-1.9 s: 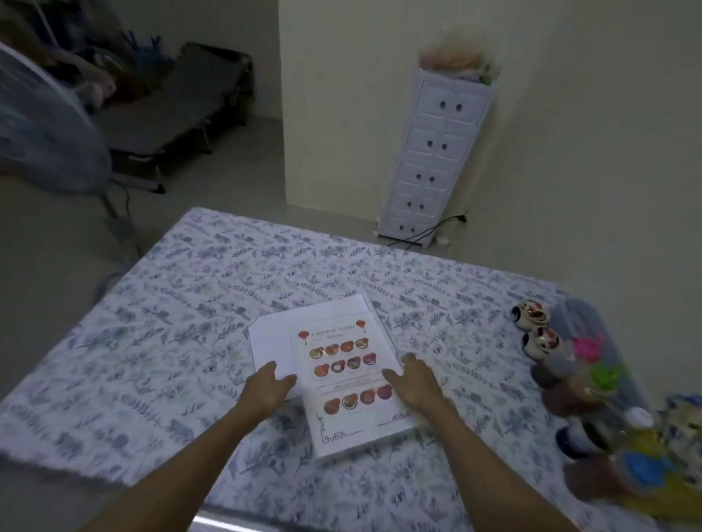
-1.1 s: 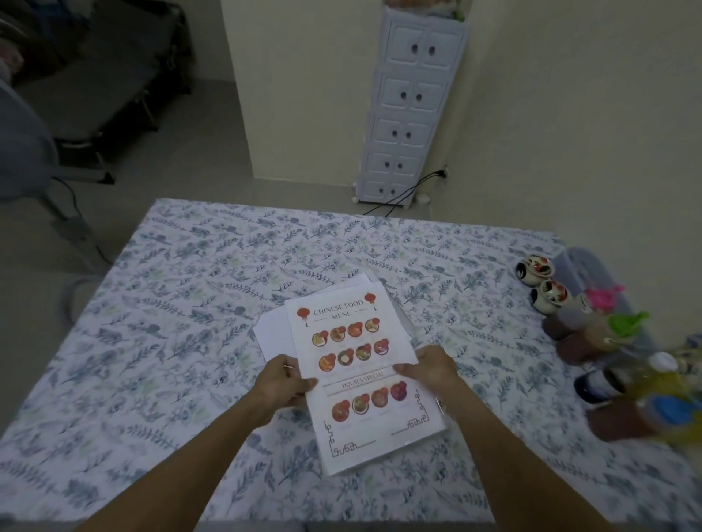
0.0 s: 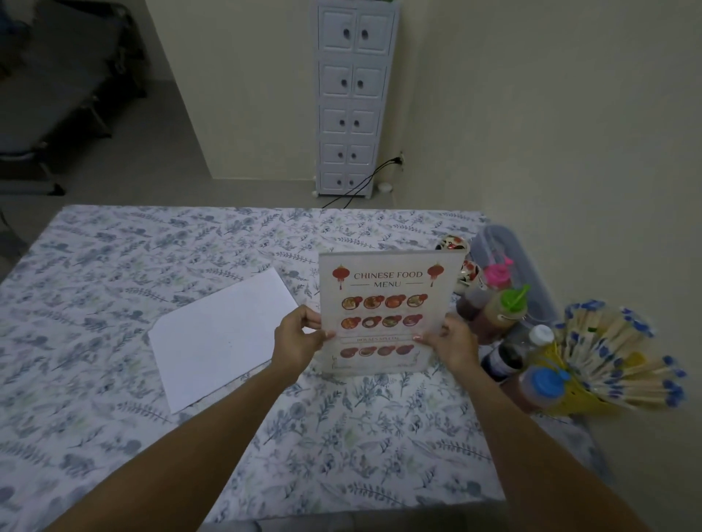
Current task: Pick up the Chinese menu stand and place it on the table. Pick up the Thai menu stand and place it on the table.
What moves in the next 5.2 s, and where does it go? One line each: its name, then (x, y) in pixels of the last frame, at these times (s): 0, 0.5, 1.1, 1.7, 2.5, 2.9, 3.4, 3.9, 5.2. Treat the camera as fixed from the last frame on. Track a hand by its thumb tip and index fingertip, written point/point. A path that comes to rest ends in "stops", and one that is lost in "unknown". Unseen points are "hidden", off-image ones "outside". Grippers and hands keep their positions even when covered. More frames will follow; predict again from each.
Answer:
Thai food menu stand: (223, 336) (223, 336) (223, 336) (223, 336) (269, 344) (239, 348) (230, 287) (199, 297) (154, 310)
left hand: (329, 332)/(319, 328) (330, 330)/(318, 328) (302, 350)/(293, 299) (190, 342)/(195, 298) (186, 318)/(188, 298) (148, 304)/(138, 332) (123, 283)/(141, 273) (101, 302)/(101, 294) (153, 366)/(135, 325)
right hand: (414, 339)/(426, 327) (414, 337)/(424, 326) (386, 361)/(432, 335) (215, 367)/(261, 344) (220, 358)/(255, 339) (252, 366)/(245, 333) (239, 294)/(223, 297) (222, 298)/(216, 310) (226, 347)/(264, 318)

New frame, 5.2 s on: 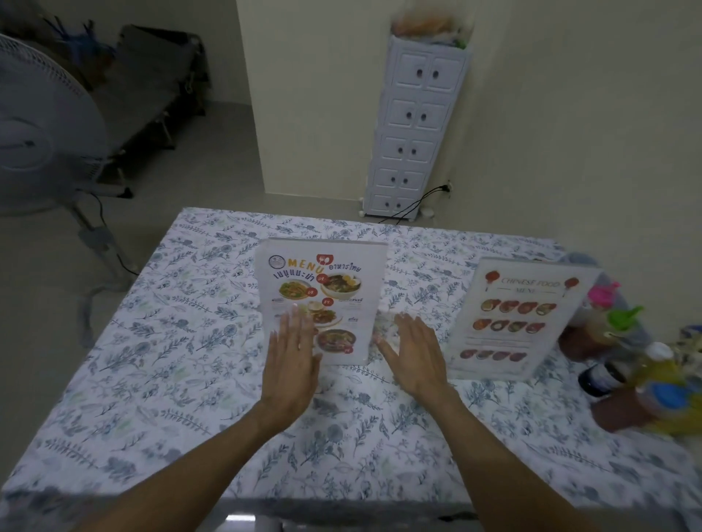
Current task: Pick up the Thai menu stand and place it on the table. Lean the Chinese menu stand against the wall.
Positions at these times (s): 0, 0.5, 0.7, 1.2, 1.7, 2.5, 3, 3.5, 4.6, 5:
Chinese food menu stand: (512, 322) (512, 322) (512, 322) (504, 319) (515, 258) (546, 198) (541, 209) stops
left hand: (322, 348)/(307, 312) (438, 350)/(433, 311) (462, 344)/(446, 305) (473, 324)/(465, 316) (478, 260)/(477, 255) (518, 201)/(512, 197) (513, 213)/(509, 209) (513, 213)/(508, 215) (519, 248)/(491, 222) (456, 326)/(425, 283)
right hand: (382, 338)/(403, 316) (504, 356)/(527, 337) (542, 347)/(560, 333) (537, 335)/(538, 326) (547, 277)/(547, 271) (570, 209)/(572, 206) (564, 221)/(565, 216) (564, 221)/(566, 218) (567, 246)/(591, 228) (512, 315)/(544, 284)

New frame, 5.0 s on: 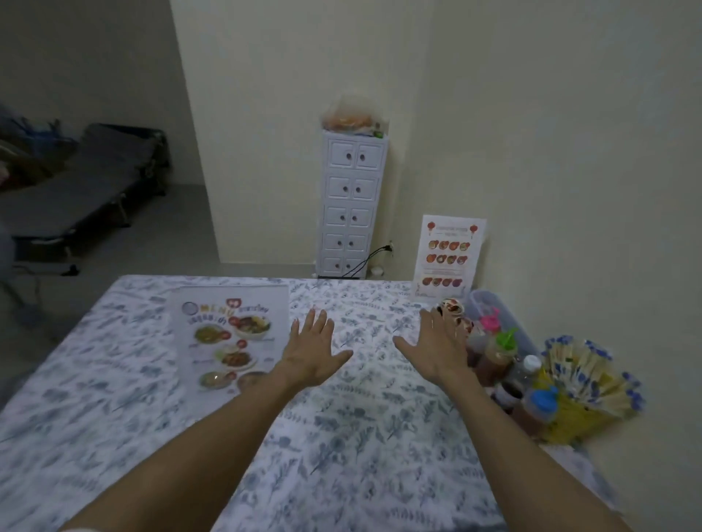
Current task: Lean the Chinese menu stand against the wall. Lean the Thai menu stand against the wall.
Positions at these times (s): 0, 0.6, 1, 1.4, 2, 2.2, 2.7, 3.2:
Thai food menu stand: (230, 342) (230, 342) (239, 345) (219, 323) (147, 240) (144, 240) (139, 244) (140, 245)
left hand: (348, 350)/(326, 317) (229, 371)/(198, 344) (195, 351)/(178, 347) (165, 324)/(163, 327) (98, 241)/(94, 240) (99, 240)/(94, 239) (100, 248)/(96, 246) (101, 248)/(96, 248)
right hand: (392, 336)/(421, 309) (278, 368)/(300, 338) (272, 352)/(280, 342) (256, 327)/(257, 323) (176, 249)/(181, 246) (172, 249)/(177, 246) stops

